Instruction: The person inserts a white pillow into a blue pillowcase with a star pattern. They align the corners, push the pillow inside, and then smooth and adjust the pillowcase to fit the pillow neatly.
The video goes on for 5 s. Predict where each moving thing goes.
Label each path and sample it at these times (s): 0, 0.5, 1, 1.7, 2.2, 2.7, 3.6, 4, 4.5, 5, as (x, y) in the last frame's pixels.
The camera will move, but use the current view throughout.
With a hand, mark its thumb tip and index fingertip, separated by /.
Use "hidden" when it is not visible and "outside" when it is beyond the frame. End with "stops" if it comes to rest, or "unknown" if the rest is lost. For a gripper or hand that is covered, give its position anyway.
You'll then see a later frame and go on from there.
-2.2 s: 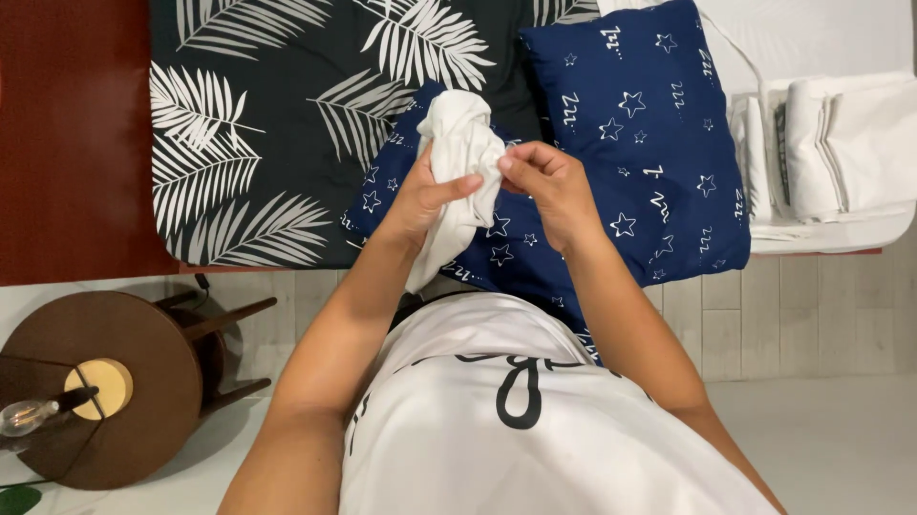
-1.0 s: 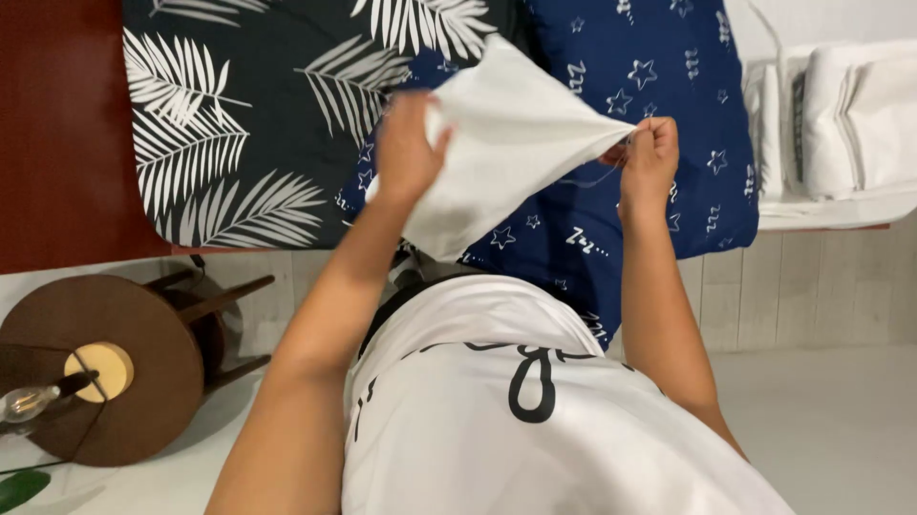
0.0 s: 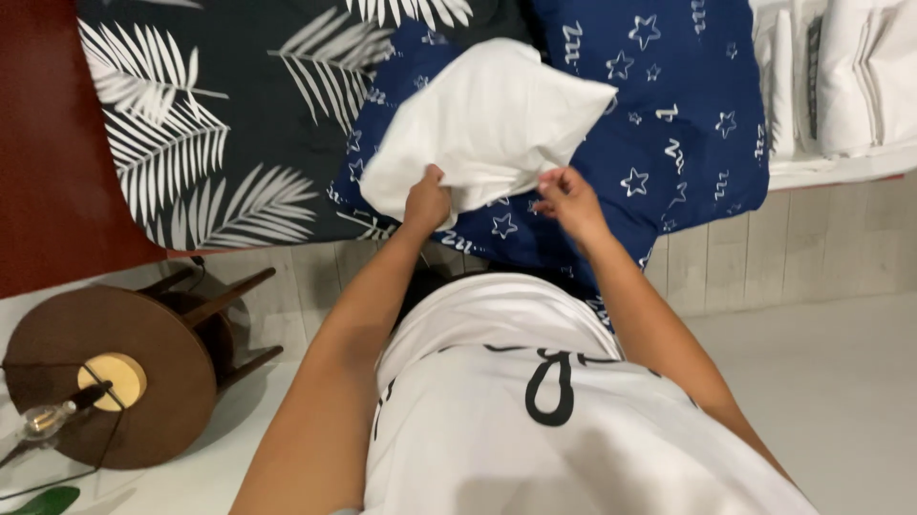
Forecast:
white pillowcase: (484, 126) (490, 133) (485, 133) (490, 122) (490, 114) (547, 113) (520, 161) (529, 164) (528, 171) (535, 158)
left hand: (447, 191)/(443, 178) (475, 141)/(484, 137) (473, 142)/(468, 149) (514, 166)/(500, 150) (516, 176)/(487, 128) (469, 125)/(452, 98) (531, 152)/(546, 144) (484, 110)/(492, 122) (521, 161)/(534, 160) (445, 94)/(431, 76)
right hand: (543, 184)/(541, 180) (500, 172)/(488, 180) (519, 176)/(493, 167) (527, 165)/(504, 156) (536, 116)/(534, 111) (635, 113)/(693, 82) (565, 151)/(555, 145) (591, 153)/(585, 141) (596, 147)/(578, 141) (628, 153)/(621, 151)

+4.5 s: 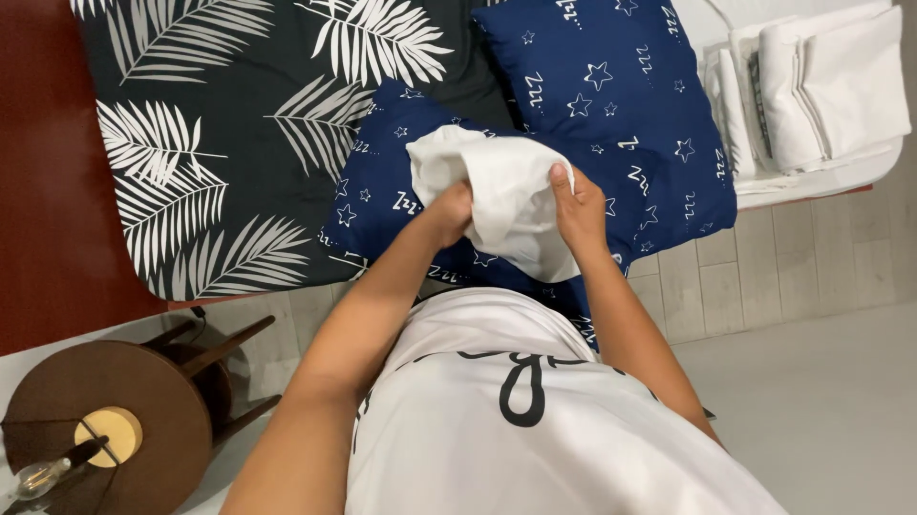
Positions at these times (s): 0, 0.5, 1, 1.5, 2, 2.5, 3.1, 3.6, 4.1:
white pillowcase: (502, 193) (506, 181) (514, 193) (520, 204) (534, 154) (497, 184) (504, 199) (518, 182) (495, 176)
left hand: (496, 185)/(509, 184) (419, 130)/(406, 116) (458, 152)/(447, 140) (535, 218)/(536, 193) (396, 104)/(407, 76) (469, 169)/(469, 161) (527, 163)/(523, 155) (378, 115)/(374, 105) (563, 200)/(569, 194)
right hand: (556, 165)/(543, 163) (589, 170)/(585, 169) (574, 171)/(584, 156) (554, 194)/(574, 195) (698, 150)/(694, 160) (591, 186)/(596, 185) (578, 194)/(579, 196) (687, 168)/(655, 159) (587, 179)/(593, 168)

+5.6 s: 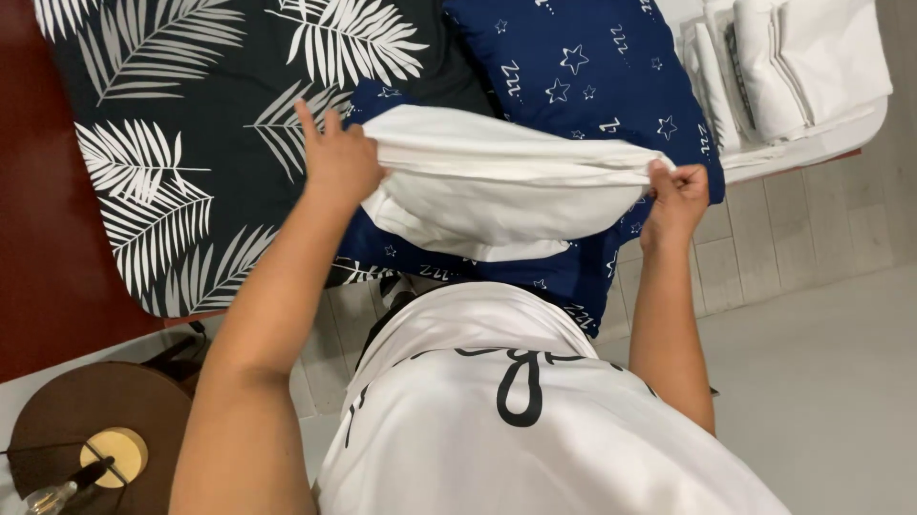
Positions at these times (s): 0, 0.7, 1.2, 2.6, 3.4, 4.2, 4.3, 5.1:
white pillowcase: (502, 180) (497, 185) (477, 205) (454, 205) (500, 185) (502, 195) (501, 194) (496, 188)
left hand: (386, 166)/(366, 152) (349, 159)/(351, 136) (401, 144)/(404, 129) (529, 192)/(530, 199) (452, 174)/(452, 179) (415, 166)/(412, 169) (410, 166)/(407, 168) (338, 147)/(336, 149)
right hand: (659, 162)/(674, 173) (649, 160)/(650, 155) (588, 178)/(594, 170) (550, 181)/(560, 195) (642, 151)/(645, 168) (656, 160)/(655, 174) (658, 160)/(656, 175) (672, 167)/(673, 183)

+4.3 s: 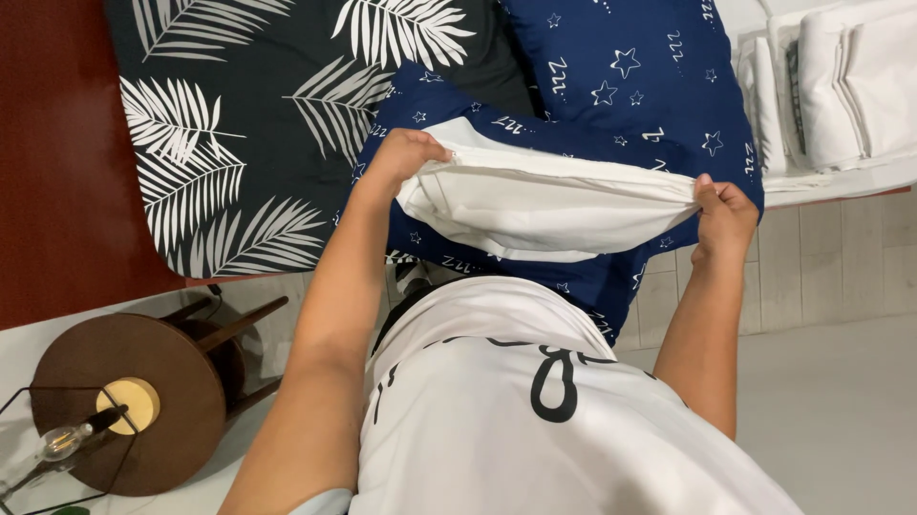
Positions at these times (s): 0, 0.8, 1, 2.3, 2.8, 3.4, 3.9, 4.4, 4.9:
white pillowcase: (533, 193) (529, 186) (526, 185) (507, 144) (504, 145) (526, 202) (500, 181) (449, 132) (449, 134)
navy star-patterned pillow: (507, 212) (507, 212) (507, 212) (507, 212) (507, 212) (523, 203) (496, 170) (443, 93) (443, 71)
left hand: (447, 155)/(444, 157) (377, 129)/(375, 131) (374, 96)/(378, 102) (434, 100)/(437, 98) (391, 110)/(392, 102) (420, 136)/(396, 126) (368, 150)/(365, 158) (355, 144)/(344, 139) (343, 142)/(340, 148)
right hand: (701, 175)/(698, 189) (715, 184)/(714, 200) (709, 172)/(705, 190) (616, 159)/(599, 152) (611, 170)/(602, 181) (627, 236)/(661, 248) (629, 190)/(625, 196) (558, 141)/(560, 137) (515, 164)/(515, 153)

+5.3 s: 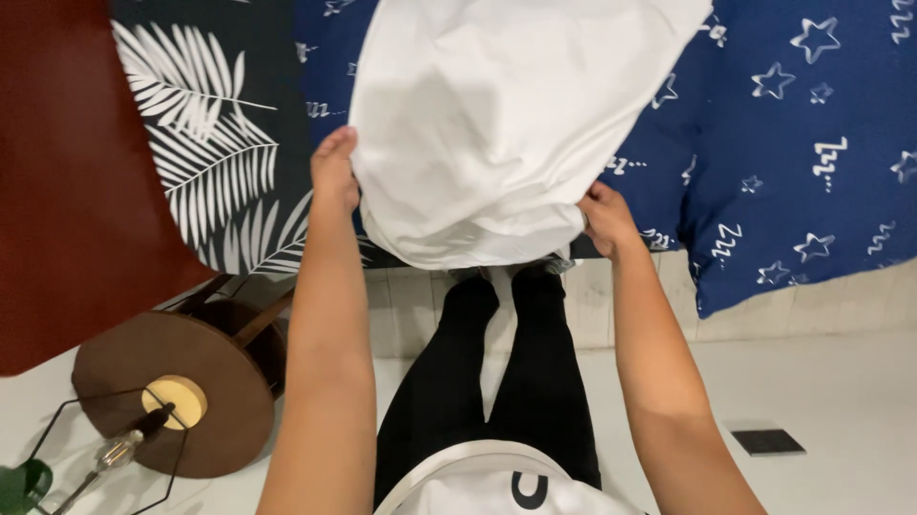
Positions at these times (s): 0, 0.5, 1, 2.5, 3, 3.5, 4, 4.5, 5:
white pillowcase: (499, 117) (494, 149) (514, 141) (512, 151) (492, 135) (497, 125) (507, 135) (496, 125) (499, 136)
left hand: (354, 132)/(352, 128) (363, 224)/(360, 226) (393, 74)/(383, 68) (363, 138)/(361, 132) (366, 211)/(371, 214) (350, 203)/(349, 203) (368, 59)/(353, 57) (334, 2)/(335, 24) (666, 85)/(661, 37)
right hand: (570, 193)/(567, 184) (621, 248)/(619, 250) (664, 84)/(661, 71) (684, 108)/(669, 107) (626, 168)/(619, 165) (639, 174)/(635, 177) (664, 46)/(656, 67) (658, 12)/(656, 37) (661, 33)/(662, 56)

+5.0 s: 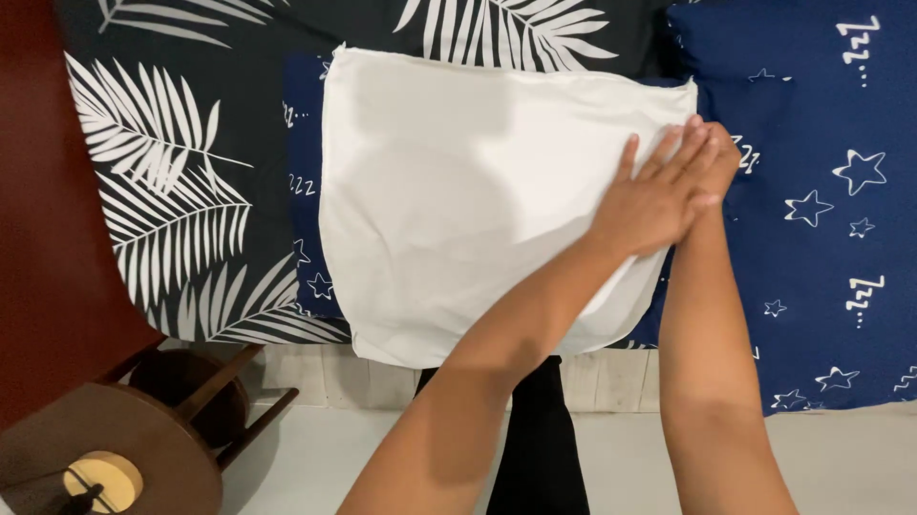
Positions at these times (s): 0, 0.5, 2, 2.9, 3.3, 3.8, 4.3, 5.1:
white pillowcase: (494, 203) (509, 217) (494, 186) (517, 186) (508, 198) (491, 205) (485, 198) (481, 204)
left hand: (705, 197)/(705, 141) (365, 119)/(352, 85) (349, 244)/(335, 240) (641, 277)/(657, 242) (361, 192)/(333, 161) (359, 203)/(335, 172) (601, 173)/(604, 130) (369, 125)/(355, 86)
right hand: (694, 121)/(692, 145) (647, 137)/(674, 131) (499, 233)/(510, 199) (604, 241)/(659, 224) (495, 263)/(519, 224) (606, 164)/(638, 125) (622, 166)/(645, 127) (541, 150)/(556, 96)

